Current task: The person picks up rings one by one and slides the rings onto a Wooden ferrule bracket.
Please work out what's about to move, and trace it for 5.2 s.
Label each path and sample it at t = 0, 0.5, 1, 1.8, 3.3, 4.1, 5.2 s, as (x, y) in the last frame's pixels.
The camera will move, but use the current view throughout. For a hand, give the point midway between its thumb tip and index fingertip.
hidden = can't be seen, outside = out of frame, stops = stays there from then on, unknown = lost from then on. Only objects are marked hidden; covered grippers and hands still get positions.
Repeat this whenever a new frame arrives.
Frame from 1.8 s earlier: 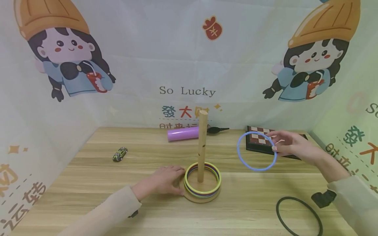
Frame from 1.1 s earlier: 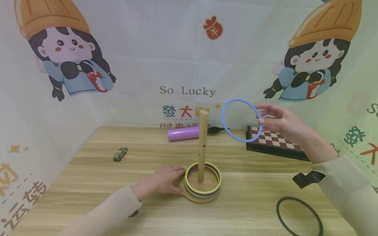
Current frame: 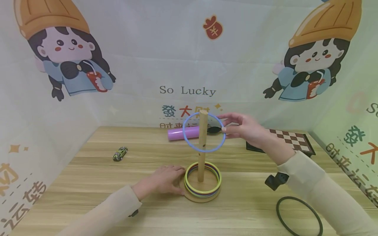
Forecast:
blue plastic ring: (204, 132) (204, 160) (204, 172) (204, 177) stops
black plastic ring: (299, 218) (299, 218) (299, 218) (299, 218) (299, 218) (299, 217) (264, 186)
right hand: (213, 124) (211, 147) (210, 158) (210, 163) (261, 177) (278, 192) (262, 168)

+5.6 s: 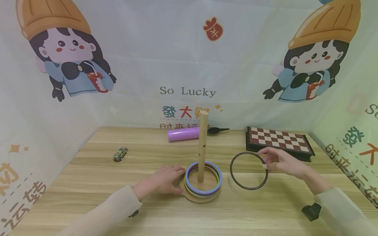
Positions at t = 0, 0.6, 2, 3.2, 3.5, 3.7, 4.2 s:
black plastic ring: (249, 170) (242, 146) (206, 120) (205, 169) (204, 174) stops
right hand: (252, 158) (245, 138) (216, 114) (212, 156) (211, 160) stops

